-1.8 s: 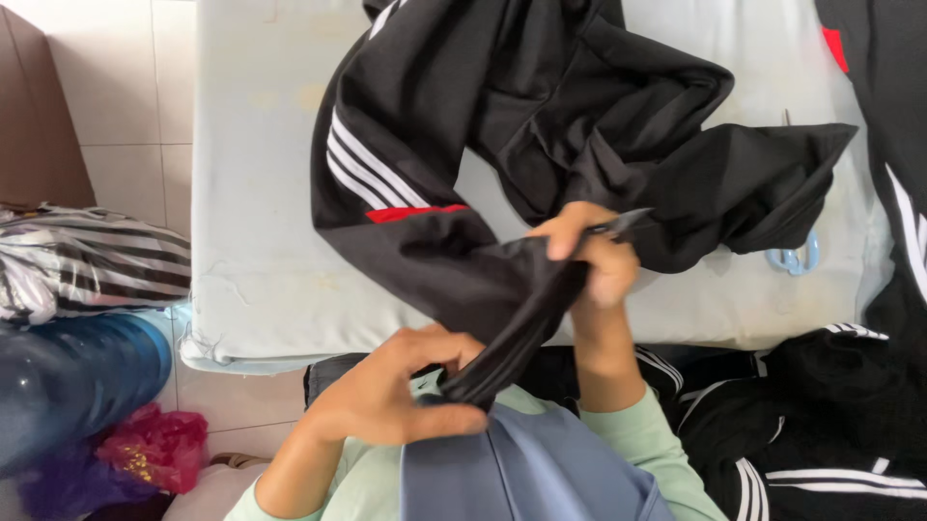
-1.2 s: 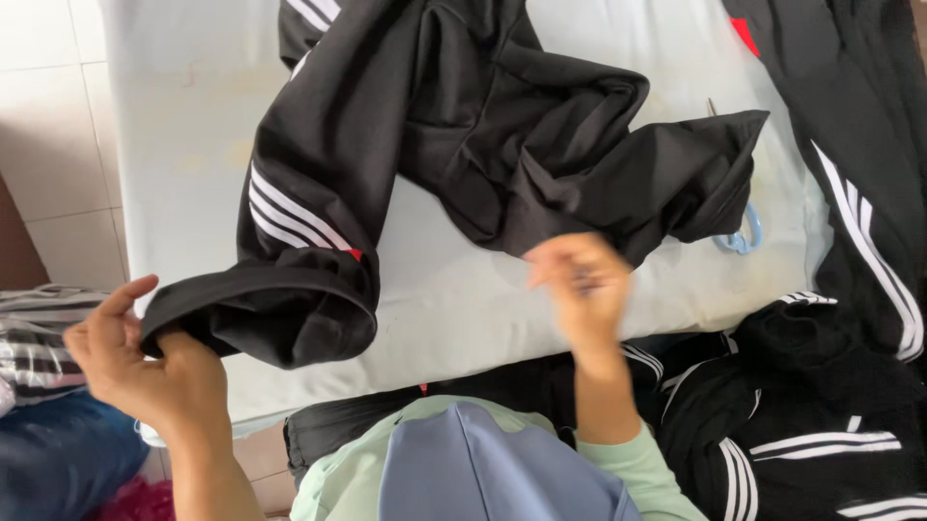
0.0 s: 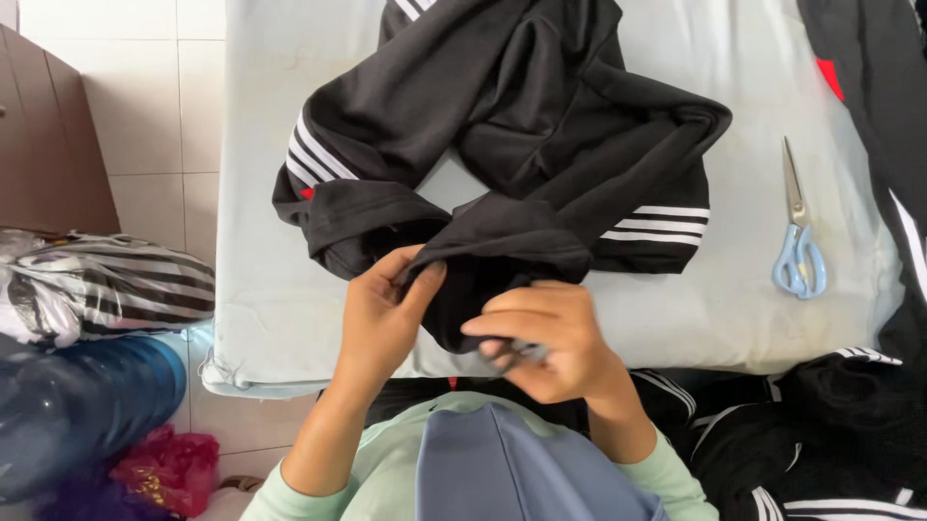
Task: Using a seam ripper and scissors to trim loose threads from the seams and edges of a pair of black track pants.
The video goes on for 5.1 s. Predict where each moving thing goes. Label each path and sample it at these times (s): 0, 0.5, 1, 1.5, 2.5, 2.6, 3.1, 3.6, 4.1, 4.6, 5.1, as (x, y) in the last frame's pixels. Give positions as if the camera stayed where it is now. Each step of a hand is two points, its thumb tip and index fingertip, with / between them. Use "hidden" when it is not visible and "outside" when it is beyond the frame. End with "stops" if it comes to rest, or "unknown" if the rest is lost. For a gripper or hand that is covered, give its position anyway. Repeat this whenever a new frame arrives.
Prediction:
black track pants with white stripes: (510, 137) (504, 157) (502, 159) (503, 158) (500, 158) (498, 158) (503, 152) (502, 142) (501, 143) (491, 130) (508, 122)
small dark blue thread snips: (519, 352) (592, 292) (629, 261) (630, 264) (646, 252) (629, 248) (602, 256) (579, 296) (570, 309) (581, 316) (536, 340)
left hand: (439, 263)/(440, 248) (413, 262)/(432, 257) (401, 250)/(423, 269) (400, 261)/(424, 269) (397, 274)/(446, 229) (387, 282)/(453, 224) (370, 276)/(429, 197) (443, 253)/(451, 207) (403, 242)/(409, 170) (430, 241)/(450, 220) (454, 285)/(377, 195)
right hand: (483, 348)/(467, 335) (556, 296)/(552, 282) (614, 254)/(600, 261) (629, 260)/(600, 251) (630, 252)/(611, 251) (613, 250)/(593, 256) (558, 266)/(570, 262) (550, 289)/(533, 309) (543, 299)/(519, 317) (547, 301)/(519, 336) (482, 339)/(485, 326)

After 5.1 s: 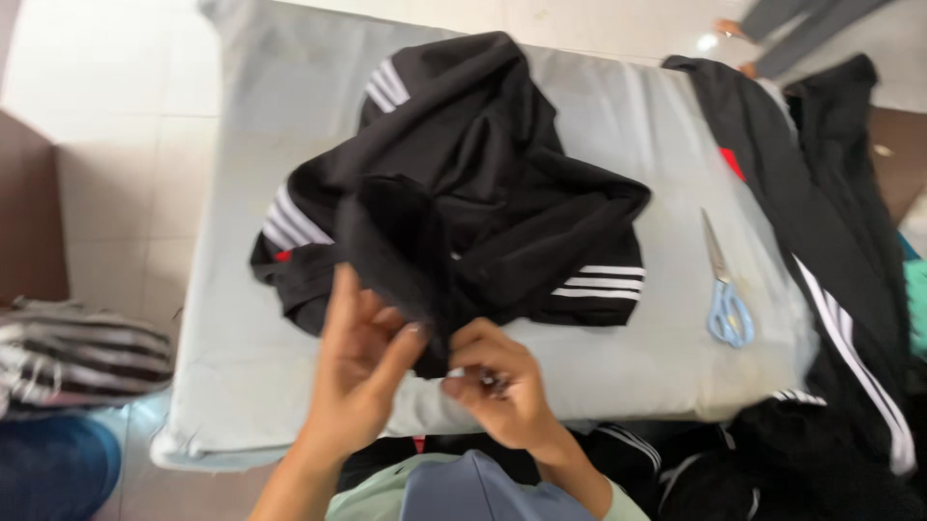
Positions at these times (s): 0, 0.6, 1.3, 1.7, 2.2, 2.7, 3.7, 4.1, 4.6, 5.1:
black track pants with white stripes: (461, 195) (448, 226) (475, 187) (470, 183) (459, 189) (424, 208) (420, 219) stops
large blue-handled scissors: (721, 281) (721, 281) (723, 279) (720, 299) (649, 303) (519, 373) (524, 358) (515, 360) (517, 361) (514, 369)
small dark blue thread snips: (494, 384) (652, 305) (642, 323) stops
left hand: (417, 334)/(350, 255) (220, 383)/(171, 322) (400, 295)/(414, 289) (431, 318)/(427, 284) (416, 316)/(410, 274) (416, 329)/(410, 288) (382, 300)/(380, 266) (416, 322)/(422, 294) (420, 330)/(430, 317) (420, 335)/(432, 312)
right hand: (444, 384)/(447, 373) (644, 308)/(653, 286) (714, 313)/(730, 309) (712, 330)/(714, 334) (641, 392)/(615, 343) (495, 417)/(529, 395) (504, 399)/(543, 389) (498, 401)/(538, 395) (503, 395)/(540, 387) (498, 410)/(540, 407)

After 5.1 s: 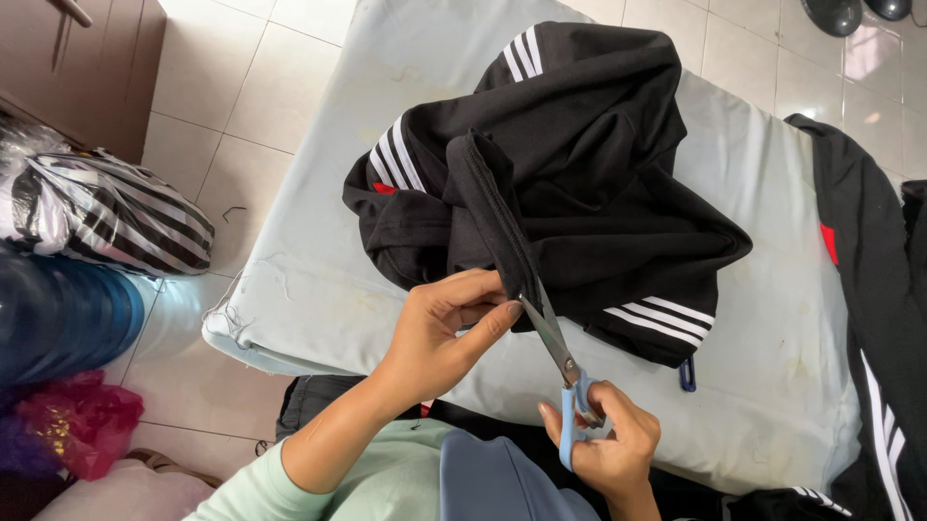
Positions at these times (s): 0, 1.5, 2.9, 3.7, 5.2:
left hand: (516, 306)/(532, 288) (520, 332)/(529, 330) (528, 338)/(536, 316) (522, 324)/(531, 322) (536, 321)/(537, 325)

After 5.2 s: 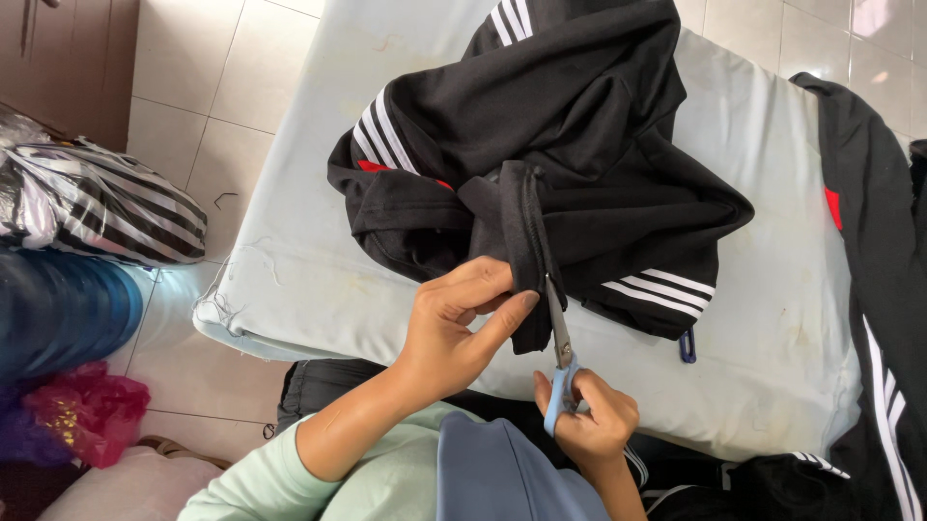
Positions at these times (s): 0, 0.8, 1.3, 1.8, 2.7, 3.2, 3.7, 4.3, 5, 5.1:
black track pants with white stripes: (547, 166) (549, 167) (552, 167) (552, 169) (559, 168) (564, 172) stops
large blue-handled scissors: (565, 356) (577, 357) (576, 354) (573, 366) (571, 368) (575, 364) (597, 377) (607, 376) stops
left hand: (529, 298)/(531, 302) (546, 328)/(563, 285) (550, 326)/(557, 313) (550, 321)/(570, 278) (543, 291)/(566, 262) (529, 315)/(502, 187) (567, 295)/(581, 280) (581, 295)/(593, 278) (589, 300)/(601, 286) (589, 299)/(600, 281)
right hand: (541, 371)/(569, 400) (541, 380)/(578, 386) (556, 369)/(578, 393) (536, 387)/(574, 401) (540, 399)/(582, 413) (544, 389)/(577, 392) (568, 404)/(605, 424) (579, 396)/(611, 417) (577, 394)/(612, 418) (573, 401)/(610, 417)

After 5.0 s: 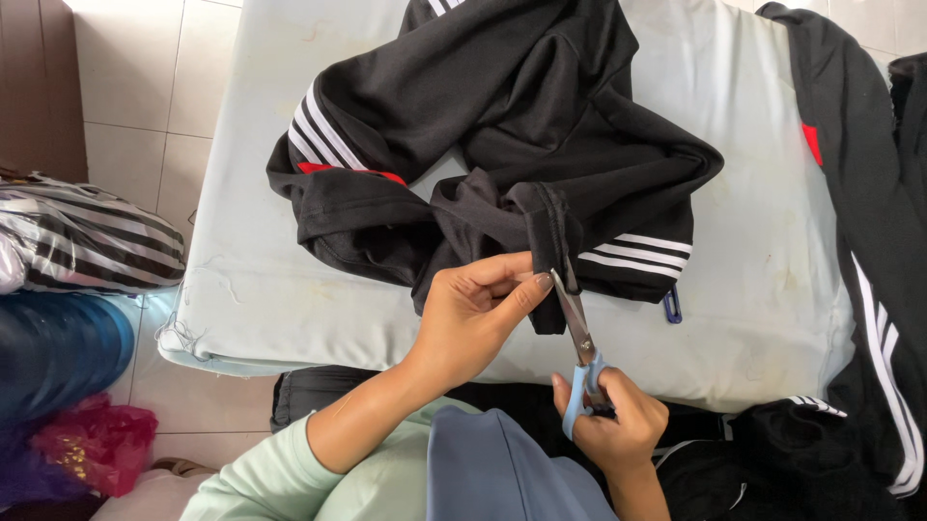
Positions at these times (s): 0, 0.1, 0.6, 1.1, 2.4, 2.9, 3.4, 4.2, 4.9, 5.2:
left hand: (545, 282)/(558, 265) (545, 281)/(556, 259) (545, 279)/(555, 261) (543, 283)/(550, 262) (548, 291)/(558, 261) (551, 294)/(558, 279) (558, 299)/(559, 294) (557, 300)/(547, 308) (546, 292)/(558, 275) (548, 297)/(550, 299)
right hand: (557, 374)/(593, 393) (553, 381)/(591, 393) (562, 371)/(593, 394) (548, 378)/(587, 401) (544, 383)/(590, 412) (546, 384)/(593, 412) (554, 384)/(597, 405) (569, 385)/(598, 413) (553, 395)/(596, 418) (554, 395)/(599, 417)

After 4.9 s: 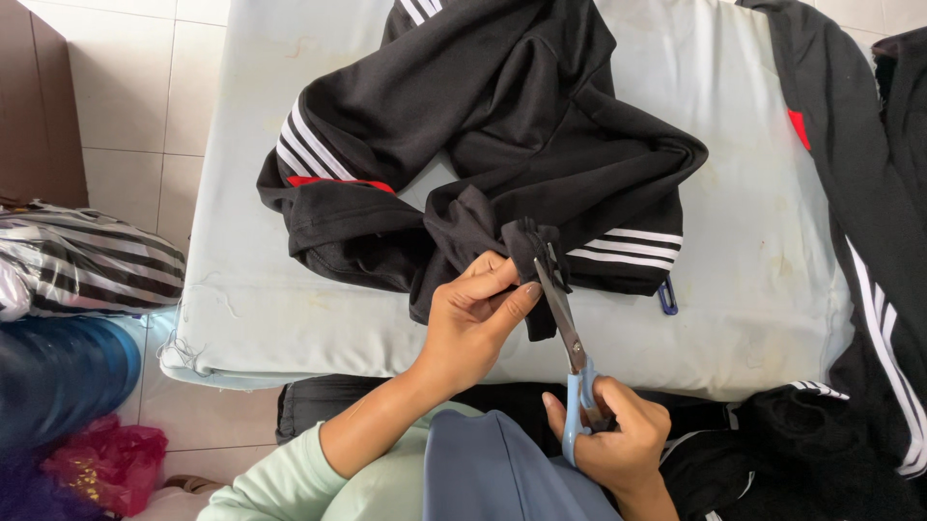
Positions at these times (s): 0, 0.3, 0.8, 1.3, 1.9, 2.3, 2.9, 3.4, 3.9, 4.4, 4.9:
black track pants with white stripes: (498, 151) (498, 152) (499, 152) (500, 151) (498, 150) (499, 155) (494, 178) (491, 180) (492, 180) (485, 174) (483, 178)
large blue-handled scissors: (577, 353) (578, 351) (575, 350) (573, 351) (571, 345) (661, 333) (606, 275) (532, 292) (518, 281) (526, 274) (602, 311)
left hand: (535, 291)/(545, 273) (536, 295)/(539, 297) (532, 296)/(504, 320) (529, 304)/(517, 322) (529, 304)/(499, 328) (515, 301)/(526, 275) (321, 277)/(345, 299) (320, 280)/(326, 300) (431, 369)/(417, 345) (356, 407)/(374, 403) (238, 293)/(220, 274)
right hand: (550, 392)/(593, 413) (550, 392)/(596, 412) (572, 380)/(589, 406) (547, 390)/(594, 406) (566, 375)/(586, 401) (582, 389)/(602, 362) (542, 321)/(568, 311) (478, 379)/(502, 346) (459, 349)/(488, 326) (466, 345)/(493, 322) (528, 368)/(546, 343)

